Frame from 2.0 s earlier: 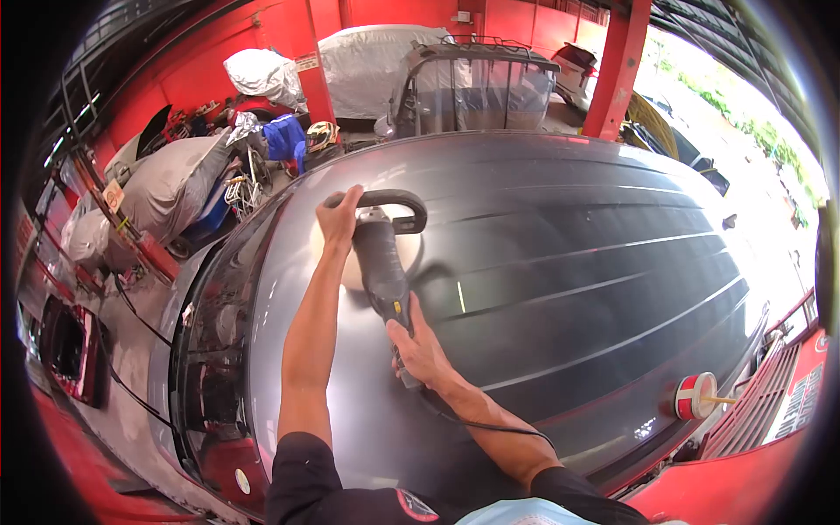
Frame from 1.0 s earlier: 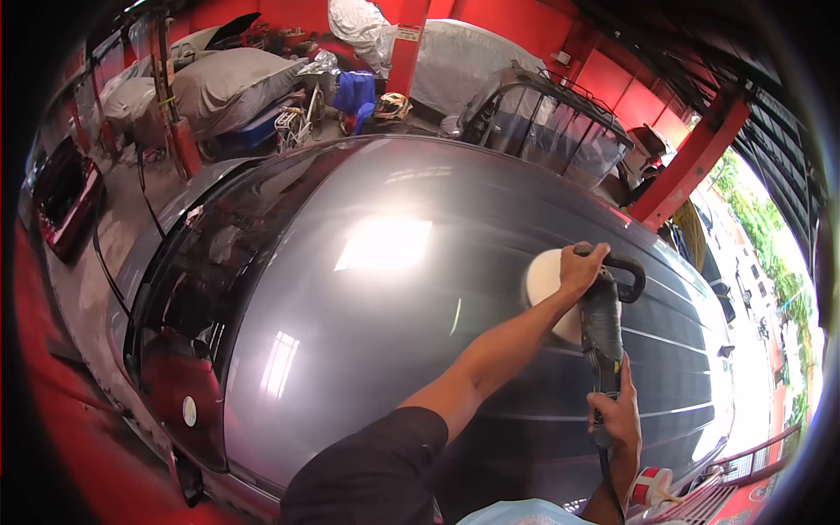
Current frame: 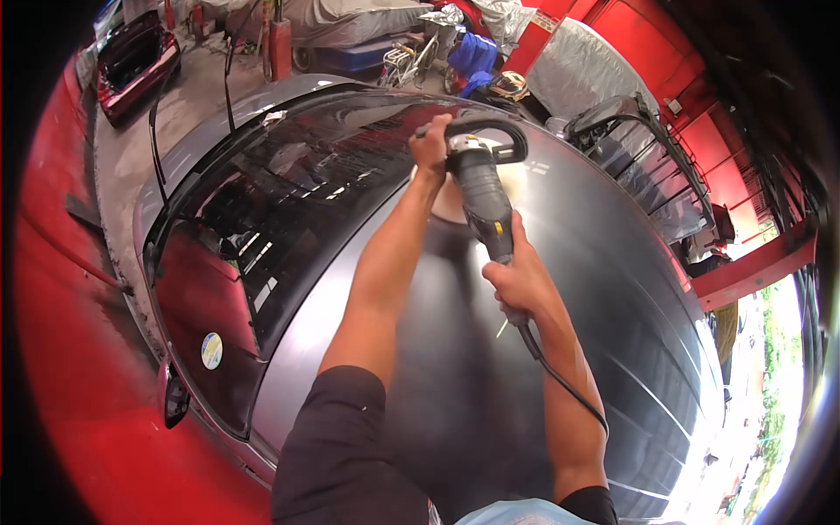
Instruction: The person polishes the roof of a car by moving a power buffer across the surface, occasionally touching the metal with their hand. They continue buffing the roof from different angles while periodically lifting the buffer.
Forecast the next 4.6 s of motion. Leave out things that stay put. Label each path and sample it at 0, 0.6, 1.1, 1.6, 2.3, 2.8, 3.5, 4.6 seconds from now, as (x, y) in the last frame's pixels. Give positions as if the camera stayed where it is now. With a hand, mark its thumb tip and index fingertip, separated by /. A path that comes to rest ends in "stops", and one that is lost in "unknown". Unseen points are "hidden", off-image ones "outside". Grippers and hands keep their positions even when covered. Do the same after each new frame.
black power buffer with cream pad: (480, 188) (395, 260) (373, 309) (541, 206) (384, 397) (517, 269) (467, 341) (458, 424)
left hand: (444, 111)/(448, 118) (307, 187)/(322, 188) (266, 254)/(285, 258) (503, 125)/(512, 137) (244, 358)/(279, 370) (445, 169)/(459, 187) (358, 266)/(377, 294) (360, 348)/(379, 347)
right hand: (493, 267)/(521, 219) (452, 354)/(455, 275) (458, 416)/(449, 334) (559, 298)/(576, 249) (474, 487)/(457, 423) (545, 374)/(562, 303) (516, 442)/(521, 376) (498, 510)/(517, 443)

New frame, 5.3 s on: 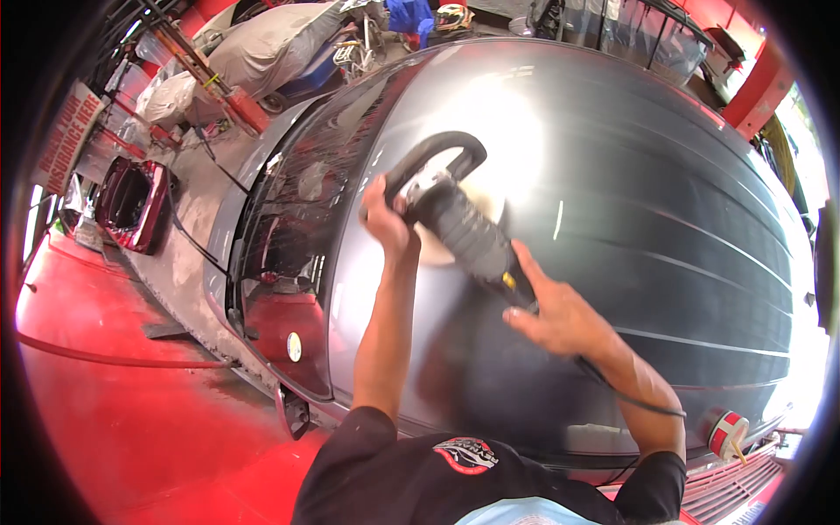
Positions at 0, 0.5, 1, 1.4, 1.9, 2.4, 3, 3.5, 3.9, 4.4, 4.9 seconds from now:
black power buffer with cream pad: (459, 226) (510, 119) (538, 208) (499, 357) (575, 153) (635, 148) (557, 374) (629, 269) (649, 157) (705, 185) (744, 226)
left hand: (374, 177)/(387, 174) (451, 61)/(459, 68) (460, 149)/(470, 154) (408, 338)/(421, 313) (513, 87)/(523, 88) (592, 77)/(595, 92) (469, 358)/(490, 333) (569, 200)/(582, 196) (605, 88)/(612, 101) (686, 113)/(686, 125) (739, 164)/(738, 172)
right hand: (514, 310)/(524, 239) (542, 175)/(555, 127) (600, 297)/(599, 224) (576, 432)/(578, 361) (614, 240)/(624, 180) (662, 236)/(674, 184) (588, 459)/(614, 401) (641, 376)/(672, 311) (667, 248)/(686, 197) (702, 264)/(725, 229) (731, 303)/(758, 270)

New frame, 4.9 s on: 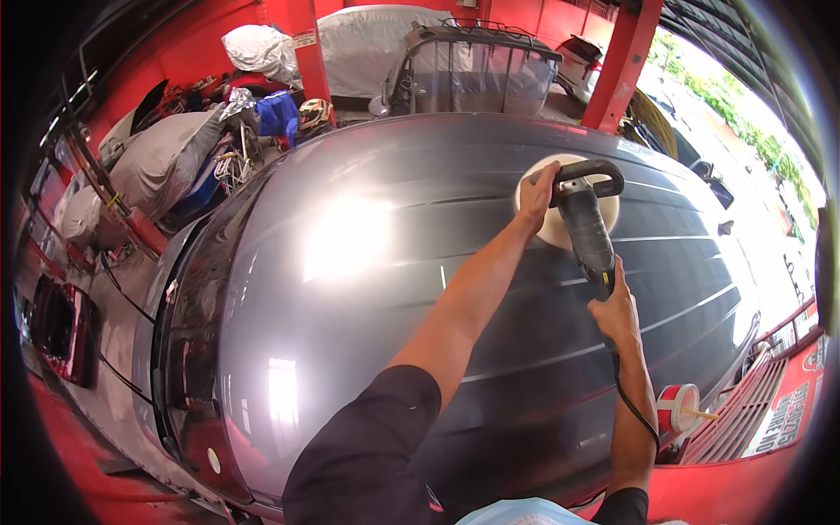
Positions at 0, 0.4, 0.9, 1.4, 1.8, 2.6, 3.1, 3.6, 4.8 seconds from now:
black power buffer with cream pad: (583, 218) (495, 230) (320, 267) (351, 224) (512, 199) (598, 243) (465, 327) (280, 420) (617, 346)
left hand: (555, 160)/(561, 168) (440, 178)/(451, 184) (254, 259)/(258, 248) (287, 212)/(293, 197) (455, 151)/(466, 154) (557, 170)/(564, 185) (387, 261)/(406, 266) (204, 391)/(217, 388) (655, 276)/(640, 284)
right hand: (597, 299)/(621, 250) (531, 319)/(553, 260) (378, 336)/(368, 275) (406, 298)/(406, 236) (543, 288)/(562, 235) (608, 349)/(636, 291) (509, 434)/(536, 364) (358, 489)/(348, 427) (593, 422)/(622, 391)

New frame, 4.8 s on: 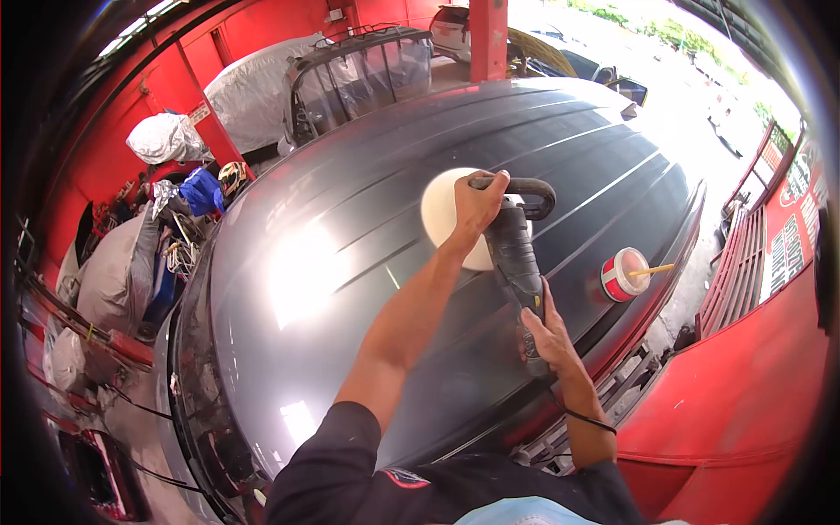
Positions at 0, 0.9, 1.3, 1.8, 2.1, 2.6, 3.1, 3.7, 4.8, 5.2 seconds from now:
black power buffer with cream pad: (508, 239) (467, 261) (477, 231) (346, 295) (320, 300) (440, 210) (435, 213) (248, 400) (359, 260) (431, 215)
left hand: (505, 170)/(502, 183) (473, 187)/(470, 198) (446, 163)/(450, 173) (277, 265)/(287, 266) (250, 276)/(258, 276) (400, 160)/(401, 157) (394, 167)/(393, 158) (192, 406)/(200, 397) (300, 219)/(306, 223) (389, 158)/(392, 165)
right hand: (524, 309)/(544, 276) (466, 336)/(494, 308) (502, 295)/(517, 262) (394, 349)/(399, 300) (367, 352)/(368, 302) (465, 268)/(482, 228) (460, 269)/(476, 233) (291, 427)/(279, 390) (396, 322)/(407, 276) (469, 270)/(479, 236)

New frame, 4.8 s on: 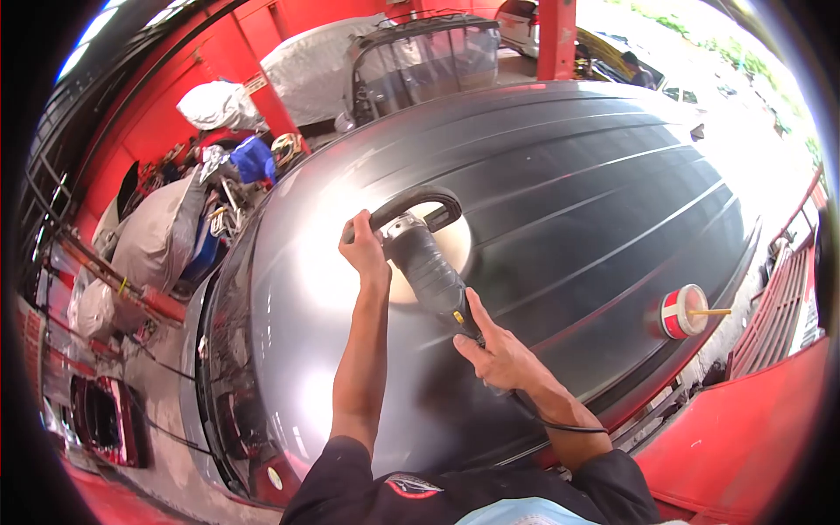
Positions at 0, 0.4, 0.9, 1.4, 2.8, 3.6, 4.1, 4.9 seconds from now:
black power buffer with cream pad: (424, 262) (509, 223) (510, 214) (427, 333) (311, 465) (583, 438) (515, 485) (573, 452)
left hand: (361, 208)/(367, 213) (467, 152)/(469, 160) (478, 143)/(480, 153) (355, 293)/(372, 293) (269, 452)/(262, 449) (558, 406)/(560, 401) (473, 440)/(470, 430) (568, 415)/(563, 389)
right hand: (458, 338)/(475, 287) (544, 292)/(556, 253) (534, 285)/(550, 249) (474, 424)/(490, 360) (370, 506)/(348, 461) (604, 495)/(622, 441) outside/(580, 485) (616, 518)/(629, 455)

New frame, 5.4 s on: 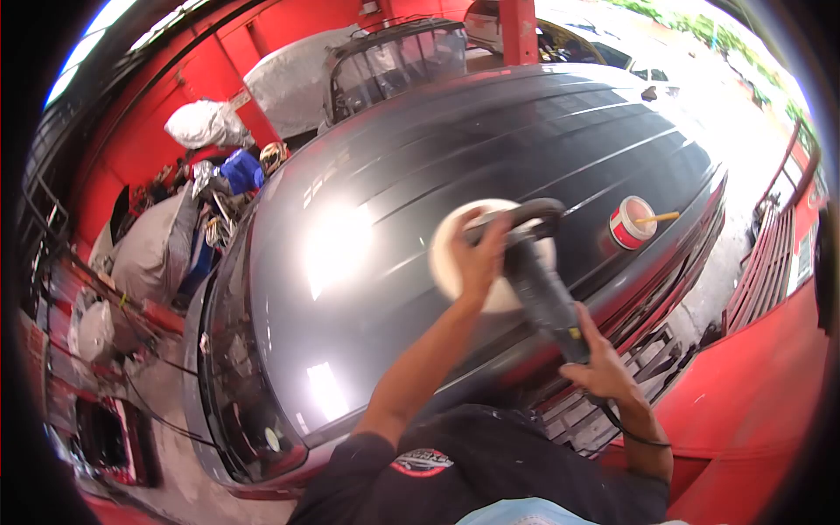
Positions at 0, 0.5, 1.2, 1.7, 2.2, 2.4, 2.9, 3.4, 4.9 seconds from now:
black power buffer with cream pad: (529, 273) (377, 327) (573, 204) (402, 297) (368, 321) (439, 282) (558, 215) (574, 185) (471, 258)
left hand: (501, 216)/(482, 207) (306, 303)/(291, 306) (550, 140)/(543, 149) (332, 270)/(337, 277) (295, 305)/(299, 309) (368, 242)/(369, 251) (522, 151)/(516, 161) (550, 126)/(545, 135) (410, 209)/(414, 216)
right hand: (568, 365)/(582, 298) (449, 387)/(443, 334) (593, 272)/(608, 241) (464, 359)/(464, 309) (435, 380)/(427, 332) (492, 357)/(494, 307) (581, 292)/(593, 252) (598, 247)/(608, 216) (511, 335)/(523, 284)

